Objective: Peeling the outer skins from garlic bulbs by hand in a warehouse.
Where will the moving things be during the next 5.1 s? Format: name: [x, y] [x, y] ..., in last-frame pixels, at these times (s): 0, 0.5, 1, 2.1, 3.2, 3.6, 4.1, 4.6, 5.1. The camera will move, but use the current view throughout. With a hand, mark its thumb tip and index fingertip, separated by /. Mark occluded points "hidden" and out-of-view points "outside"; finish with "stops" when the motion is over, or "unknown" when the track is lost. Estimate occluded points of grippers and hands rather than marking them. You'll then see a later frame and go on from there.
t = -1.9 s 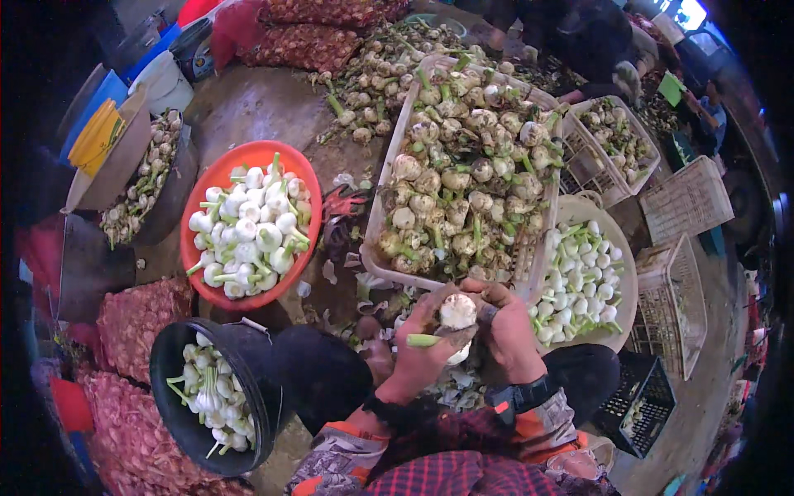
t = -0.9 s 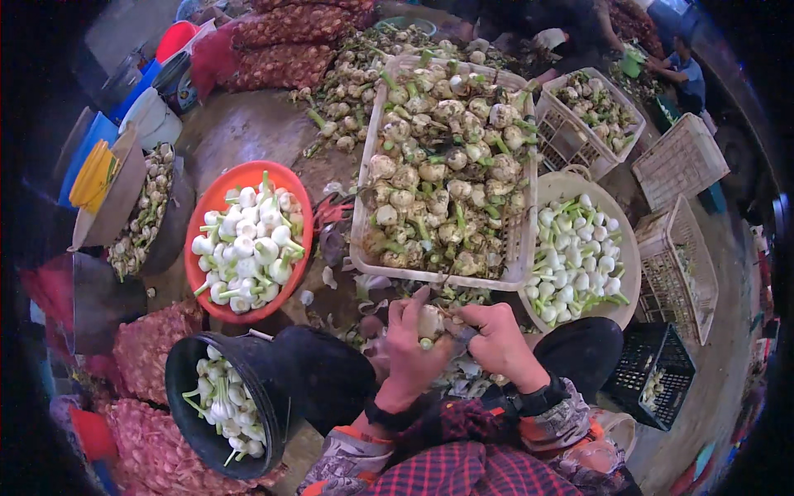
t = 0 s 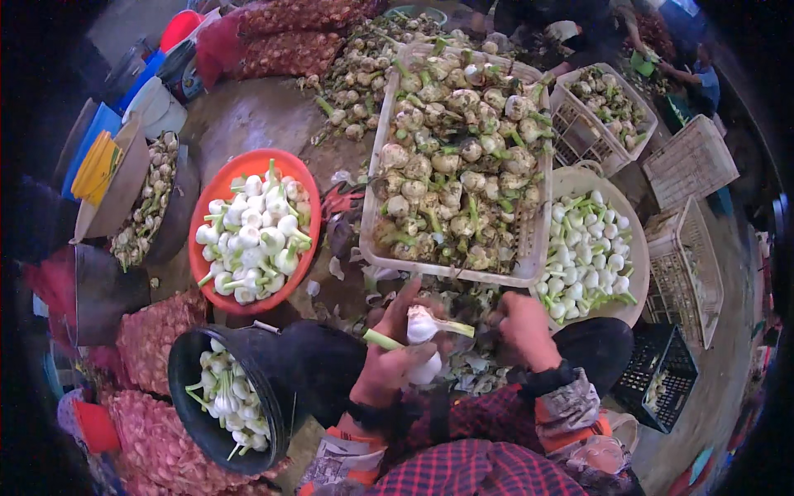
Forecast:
peeled garlic bulb with green stem: [423, 368] [425, 374] hidden [328, 369] [413, 361] [421, 353] [416, 343] [408, 339] [401, 335]
small garlic bulb: [422, 325] [429, 333] [428, 340] hidden hidden hidden hidden hidden hidden
garlic bulb with green stem: hidden hidden hidden [471, 249] [429, 319] [438, 308] [435, 314] [439, 318] [411, 300]
left hand: [428, 352]/[419, 289] [431, 361]/[440, 300] [443, 354]/[436, 310] [305, 336]/[307, 308] [399, 327]/[440, 309] [422, 320]/[411, 301] [405, 311]/[405, 303] [430, 331]/[431, 320] [386, 307]/[396, 287]
right hand: [501, 319]/[503, 309] [460, 348]/[444, 326] [469, 331]/[463, 316] [485, 239]/[481, 227] [457, 315]/[452, 294] [466, 342]/[455, 300] [504, 311]/[505, 293] [465, 333]/[463, 318] [482, 336]/[476, 327]

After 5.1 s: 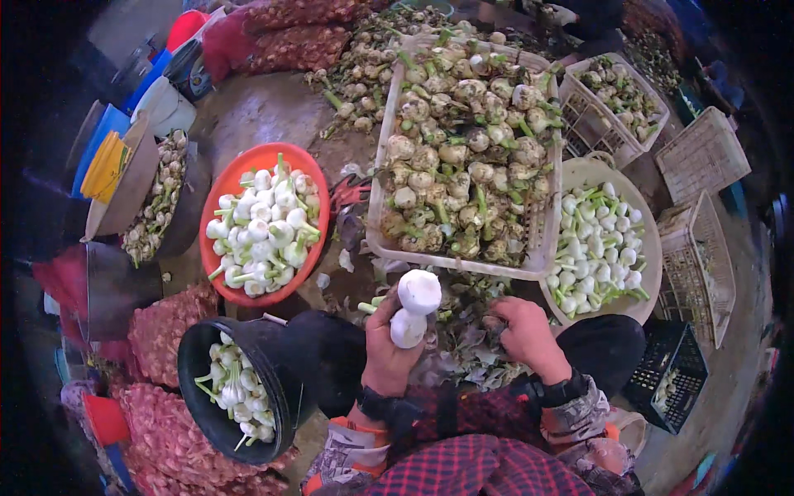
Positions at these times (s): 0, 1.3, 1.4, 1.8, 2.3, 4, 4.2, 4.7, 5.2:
garlic bulb with green stem: hidden [468, 274] [463, 292] [459, 306] [453, 324] [373, 304] [397, 294] hidden hidden
left hand: [393, 298]/[405, 279] [475, 304]/[452, 260] [478, 311]/[459, 266] [471, 317]/[443, 276] [443, 339]/[453, 314] [333, 289]/[377, 262] [368, 276]/[401, 255] [495, 251]/[501, 231] [436, 292]/[437, 278]
right hand: [493, 330]/[486, 320] [493, 280]/[485, 272] [498, 281]/[484, 270] [456, 302]/[461, 274] [469, 308]/[466, 292] [519, 342]/[511, 333] [491, 357]/[483, 347] [499, 272]/[498, 258] [484, 196]/[478, 174]

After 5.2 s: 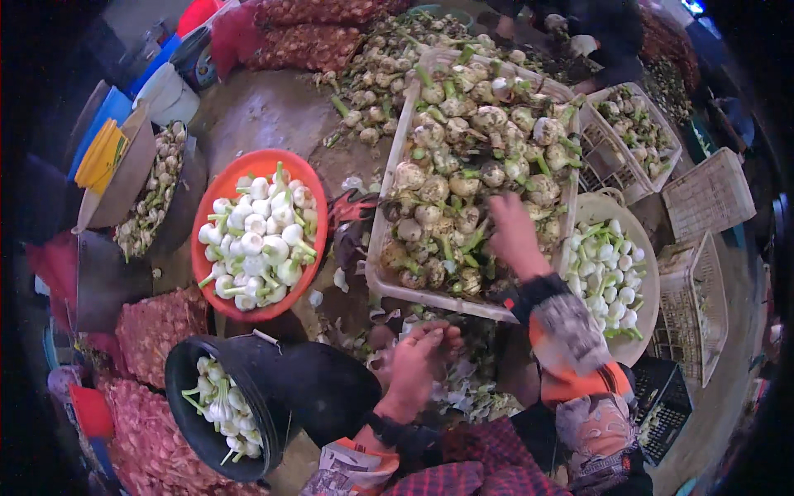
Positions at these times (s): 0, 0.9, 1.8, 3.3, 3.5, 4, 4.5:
garlic bulb with green stem: hidden [445, 374] [452, 367] [434, 358] [437, 356] [436, 366] [427, 374]
left hand: [434, 335]/[436, 319] [428, 380]/[449, 352] [459, 379]/[448, 342] [410, 347]/[428, 328] [444, 360]/[439, 333] [428, 356]/[435, 332] [393, 338]/[435, 302]
right hand: [491, 233]/[488, 210] [469, 364]/[456, 336] [458, 347]/[457, 326] [475, 364]/[472, 342] [460, 385]/[455, 367] [443, 380]/[451, 363] [471, 383]/[466, 362]

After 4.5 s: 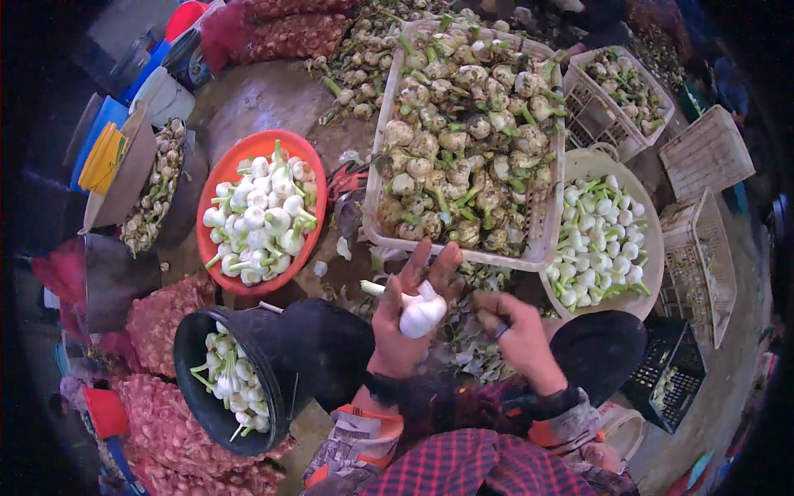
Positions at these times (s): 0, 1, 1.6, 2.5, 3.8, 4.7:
garlic bulb with green stem: [422, 312] [435, 299] [478, 274] hidden hidden hidden
left hand: [383, 274]/[425, 240] [432, 297]/[418, 261] [483, 277]/[489, 237] [412, 276]/[418, 265] [448, 307]/[414, 258] [436, 319]/[420, 269]
right hand: [472, 329]/[465, 308] [460, 328]/[454, 307] [462, 330]/[455, 311] [452, 209]/[456, 202] [461, 293]/[456, 275] [453, 307]/[447, 289]

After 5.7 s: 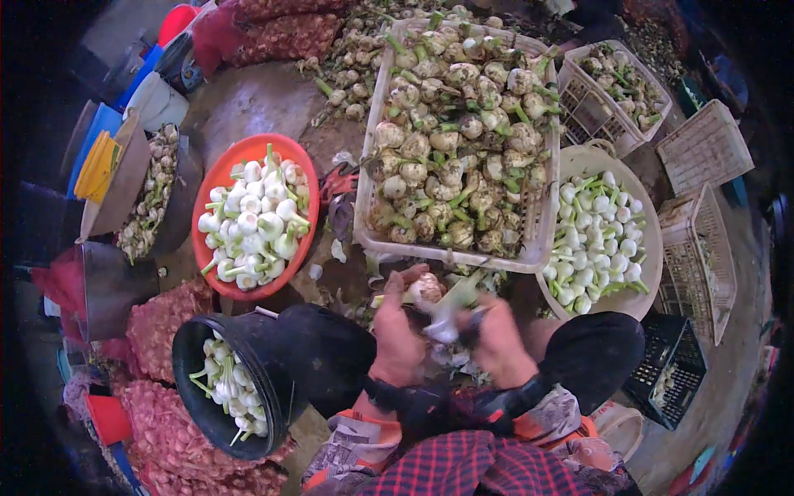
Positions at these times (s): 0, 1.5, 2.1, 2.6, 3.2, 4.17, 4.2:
garlic bulb with green stem: [426, 291] [405, 312] [433, 309] [426, 313] [428, 310] [586, 185] [593, 183]
left hand: [390, 276]/[417, 270] [369, 275]/[402, 242] [414, 293]/[426, 285] [406, 305]/[418, 285] [413, 307]/[422, 281] [531, 222]/[522, 190] [526, 219]/[515, 187]
right hand: [448, 309]/[442, 295] [454, 324]/[446, 295] [461, 319]/[461, 299] [472, 315]/[461, 288] [460, 313]/[457, 294] [503, 246]/[480, 230] [512, 234]/[488, 217]

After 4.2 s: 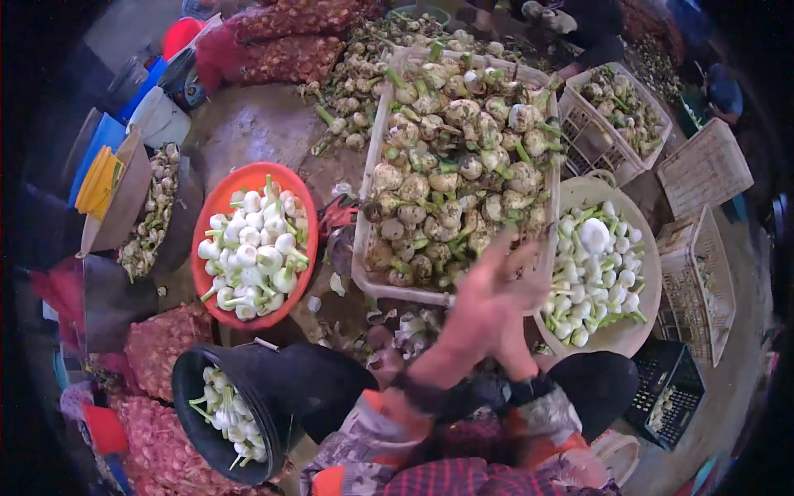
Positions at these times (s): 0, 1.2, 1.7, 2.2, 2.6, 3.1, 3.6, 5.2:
garlic bulb with green stem: hidden [442, 337] [434, 340] [422, 360] [434, 348] [433, 346] [404, 328] hidden
left hand: [523, 275]/[514, 238] [453, 353]/[432, 310] [419, 334]/[426, 321] [409, 339]/[432, 327] [424, 339]/[420, 297] [419, 330]/[422, 303] [376, 313]/[407, 312] [453, 355]/[435, 318]
right hand: [509, 279]/[485, 261] [451, 331]/[448, 313] [466, 338]/[462, 311] [495, 313]/[487, 300] [452, 352]/[448, 330] [452, 367]/[450, 341] [464, 375]/[466, 365] [448, 323]/[439, 304]

